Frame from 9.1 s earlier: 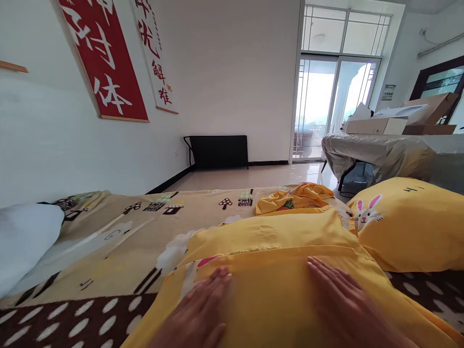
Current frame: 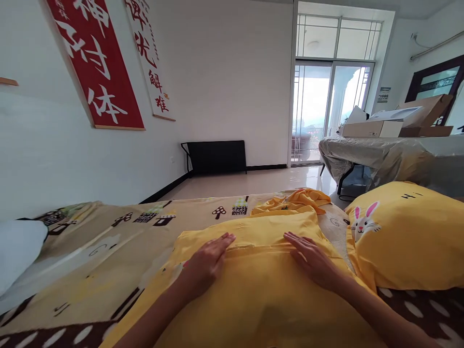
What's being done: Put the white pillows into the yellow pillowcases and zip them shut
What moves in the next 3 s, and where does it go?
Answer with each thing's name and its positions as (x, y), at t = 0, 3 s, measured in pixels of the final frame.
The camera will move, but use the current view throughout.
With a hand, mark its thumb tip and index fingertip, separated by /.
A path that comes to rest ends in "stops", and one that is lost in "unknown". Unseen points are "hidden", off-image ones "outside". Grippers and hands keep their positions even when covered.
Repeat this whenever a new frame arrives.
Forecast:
left hand: (224, 254)/(232, 239) (193, 250)/(188, 253)
right hand: (294, 254)/(285, 238) (316, 231)/(315, 226)

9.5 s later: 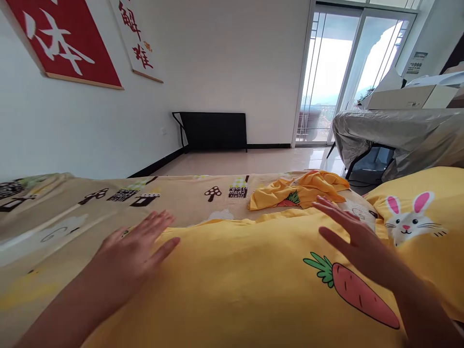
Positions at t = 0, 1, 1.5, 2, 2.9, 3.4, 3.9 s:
pillow in yellow rabbit pillowcase: (250, 295) (254, 299) (245, 289) (244, 284) (240, 282) (235, 285) (239, 298)
left hand: (187, 248)/(192, 219) (237, 240)/(239, 235) (173, 238)/(172, 241) (167, 238)/(169, 228) (282, 343)/(298, 276) outside/(293, 282) outside/(297, 284)
right hand: (320, 232)/(310, 207) (291, 234)/(284, 228) (311, 227)/(307, 226) (322, 227)/(320, 219) (270, 292)/(259, 250) (297, 232)/(290, 224) (328, 212)/(322, 205)

